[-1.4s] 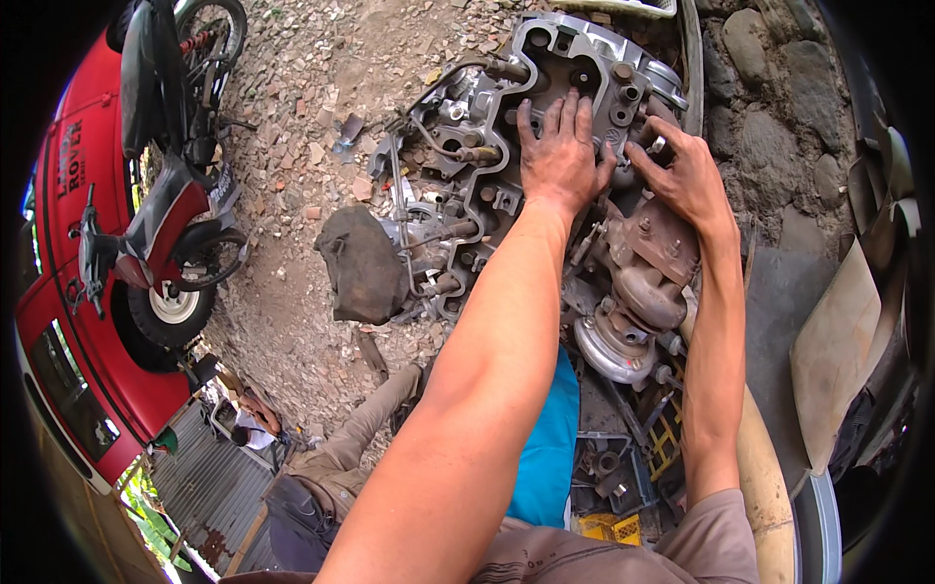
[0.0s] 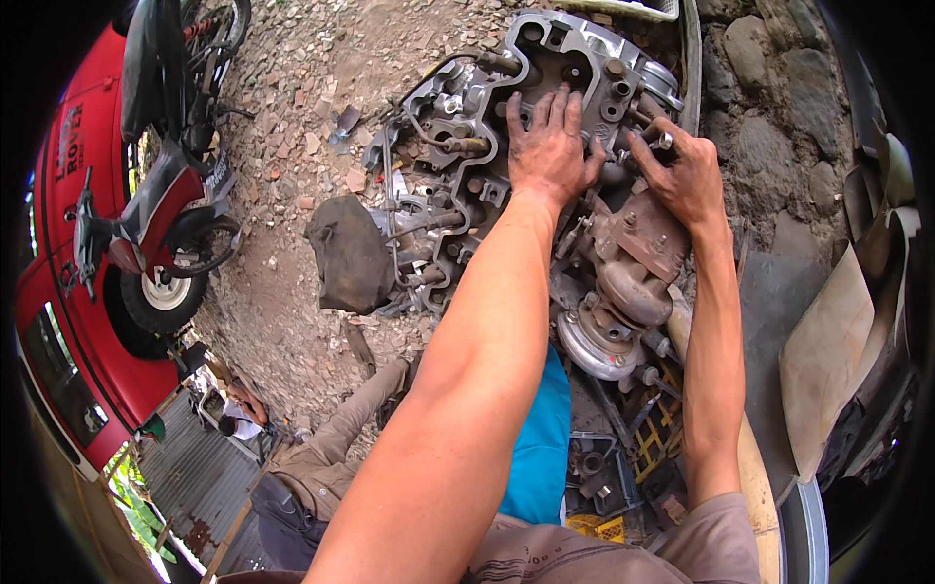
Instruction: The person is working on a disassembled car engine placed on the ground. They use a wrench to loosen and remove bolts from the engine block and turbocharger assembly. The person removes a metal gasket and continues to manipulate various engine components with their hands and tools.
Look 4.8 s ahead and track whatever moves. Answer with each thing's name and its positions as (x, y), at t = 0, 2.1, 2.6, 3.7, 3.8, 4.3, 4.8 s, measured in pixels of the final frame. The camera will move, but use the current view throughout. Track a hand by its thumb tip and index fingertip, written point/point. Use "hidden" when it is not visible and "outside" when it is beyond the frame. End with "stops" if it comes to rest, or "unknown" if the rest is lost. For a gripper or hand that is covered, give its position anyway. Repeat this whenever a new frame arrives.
silver metal wrench: (643, 147) (641, 145) (640, 140) (642, 135) (642, 135) (628, 160) (638, 139)
right hand: (631, 142)/(644, 127) (634, 132)/(644, 126) (627, 134)/(639, 121) (636, 125)/(646, 111) (632, 128)/(642, 110) (618, 154)/(626, 133) (635, 118)/(640, 112)

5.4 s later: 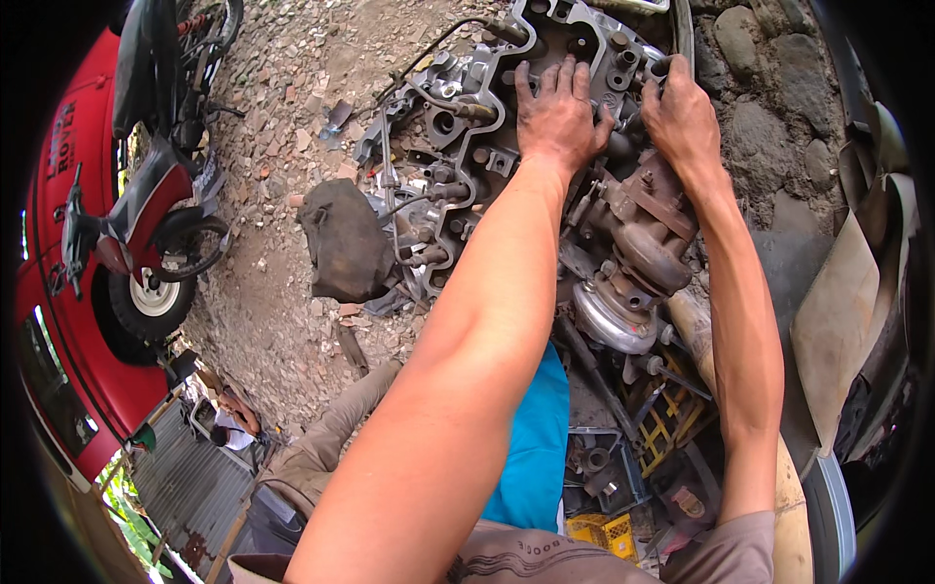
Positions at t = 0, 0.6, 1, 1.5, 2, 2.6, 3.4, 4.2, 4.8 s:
silver metal wrench: (657, 70) (667, 58) (651, 52) (649, 55) (645, 54) (646, 52) hidden hidden hidden
left hand: (603, 107)/(581, 63) (618, 114)/(598, 69) (609, 115)/(586, 72) (608, 121)/(584, 75) (607, 123)/(584, 75) (608, 113)/(584, 67) (610, 102)/(582, 49) (564, 121)/(558, 66) (518, 257)/(501, 198)
right hand: (649, 77)/(667, 68) (684, 39)/(678, 62) (693, 35)/(673, 72) (699, 48)/(677, 82) (696, 50)/(672, 79) (690, 38)/(683, 72) (843, 161)/(822, 170) (544, 273)/(549, 264) (553, 248)/(579, 240)

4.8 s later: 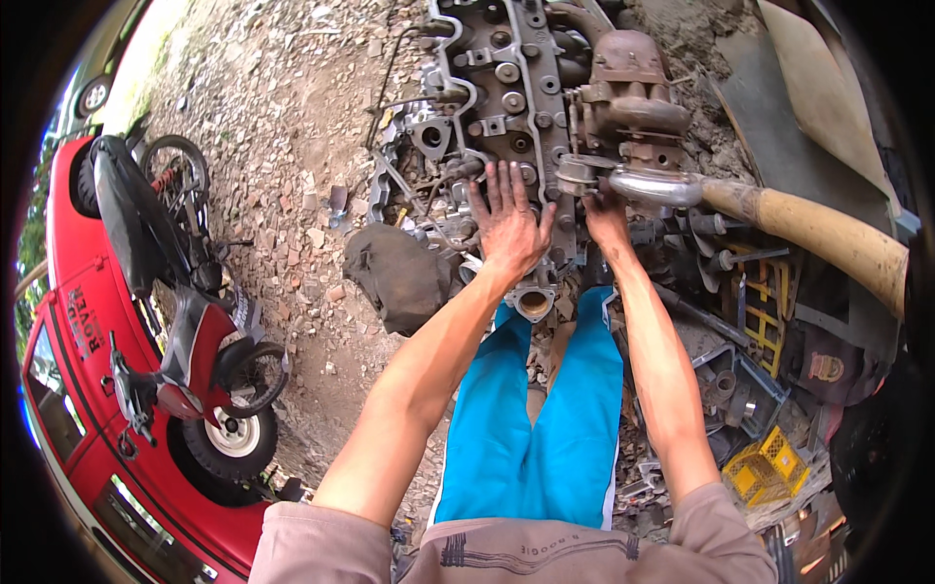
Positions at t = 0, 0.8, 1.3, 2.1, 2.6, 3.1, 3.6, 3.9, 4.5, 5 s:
silver metal wrench: hidden (593, 351) (589, 400) (566, 459) (453, 362) (344, 376) (368, 276) (355, 292) (352, 351) hidden
small dark bolt: hidden hidden hidden (542, 465) (376, 445) (308, 460) (216, 369) (167, 334) (168, 217) (174, 155)
left hand: (552, 207)/(509, 164) (588, 350)/(589, 344) (573, 424)/(576, 419) (555, 461)/(551, 460) (387, 450)/(390, 440) (305, 458)/(318, 452) (209, 361)/(231, 361) (165, 325)/(186, 331) (157, 206)/(177, 216) (165, 146)/(184, 154)
right hand: (578, 194)/(595, 176) (599, 263)/(580, 277) (588, 372)/(582, 362) (582, 474)/(583, 443) (456, 378)/(488, 363) (341, 386)/(368, 373) (358, 283)/(385, 295) (349, 285)/(360, 307) (351, 342)/(344, 351) (261, 373)/(256, 373)

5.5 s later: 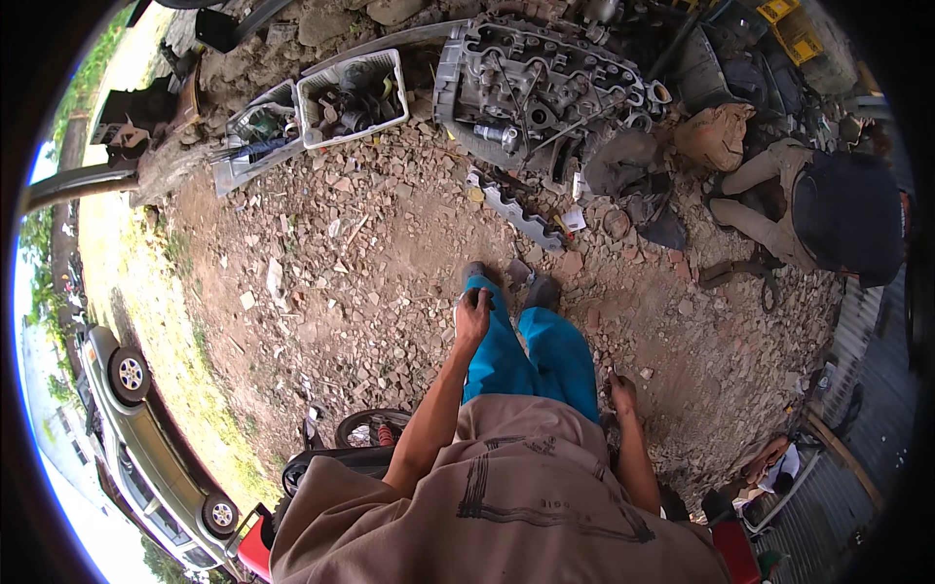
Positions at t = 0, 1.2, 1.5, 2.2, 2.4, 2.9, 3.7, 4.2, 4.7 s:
silver metal wrench: hidden (466, 336) (483, 296) (518, 255) (523, 245) (527, 227) (586, 212) hidden hidden
small dark bolt: (475, 296) (437, 297) (471, 294) hidden hidden hidden hidden hidden hidden
left hand: (484, 289)/(486, 297) (443, 296)/(443, 302) (477, 297)/(472, 291) (459, 262)/(465, 250) (453, 255)/(457, 241) (459, 253)/(471, 239) (452, 249)/(458, 231) (472, 215)/(476, 199) (470, 214)/(481, 201)
right hand: (612, 372)/(608, 382) (462, 339)/(467, 352) (479, 298)/(477, 310) (513, 257)/(521, 258) (523, 250)/(530, 248) (529, 233)/(532, 228) (588, 221)/(590, 222) (612, 221)/(608, 219) (612, 225)/(618, 226)

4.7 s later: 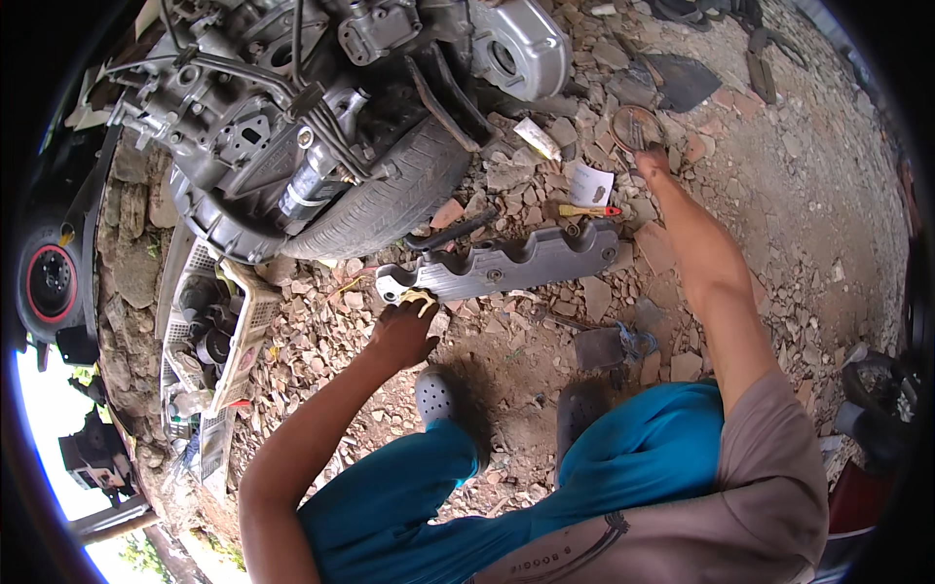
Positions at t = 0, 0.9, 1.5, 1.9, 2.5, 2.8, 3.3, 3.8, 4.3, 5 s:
silver metal wrench: hidden hidden hidden (564, 139) (395, 70) (387, 76) (370, 86) (373, 79) (378, 71) (381, 69)
left hand: (435, 340)/(433, 303) (463, 284)/(465, 250) (478, 273)/(471, 247) (497, 254)/(484, 227) (492, 259)/(482, 229) (487, 256)/(480, 228) (426, 226)/(416, 213) (332, 135)/(299, 116) (354, 125)/(323, 110) (359, 124)/(335, 106)
right hand: (635, 149)/(641, 145) (574, 326)/(583, 316) (579, 316)/(582, 297) (572, 150)/(564, 129) (430, 56)/(425, 43) (425, 57)/(412, 49) (396, 62)/(397, 55) (398, 54)/(395, 46) (403, 46)/(400, 36) (396, 52)/(398, 32)

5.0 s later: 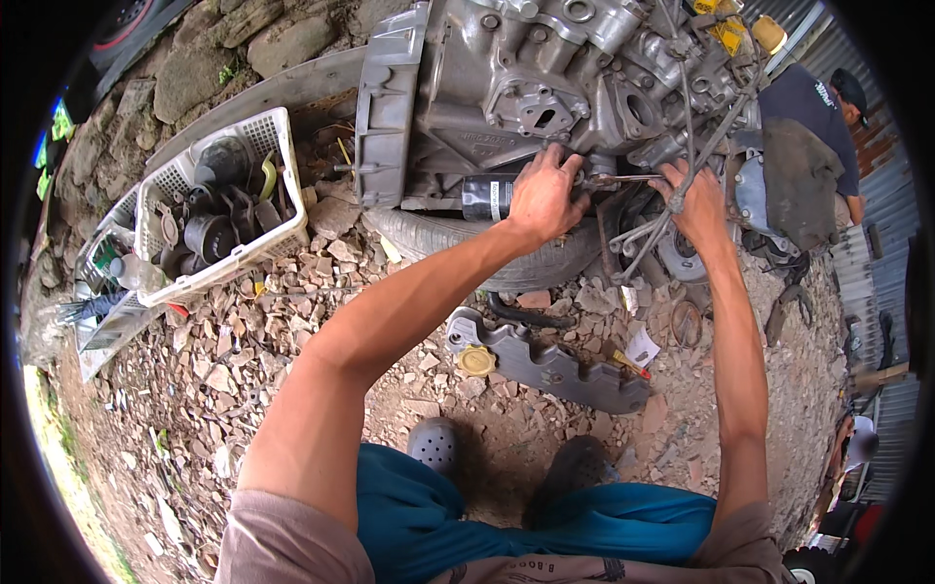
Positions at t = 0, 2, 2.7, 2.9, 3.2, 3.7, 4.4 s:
silver metal wrench: (631, 178) (643, 184) (641, 168) (643, 174) (640, 179) (642, 181) (663, 204)
left hand: (584, 198)/(579, 165) (594, 192)/(586, 173) (588, 190)/(582, 171) (589, 190)/(582, 168) (591, 189)/(582, 165) (589, 188)/(576, 167) (587, 195)/(558, 150)
right hand: (656, 184)/(668, 172) (713, 126)/(709, 138) (727, 133)/(694, 123) (725, 144)/(692, 134) (715, 152)/(690, 144) (688, 172)/(695, 167) (695, 212)/(695, 206)

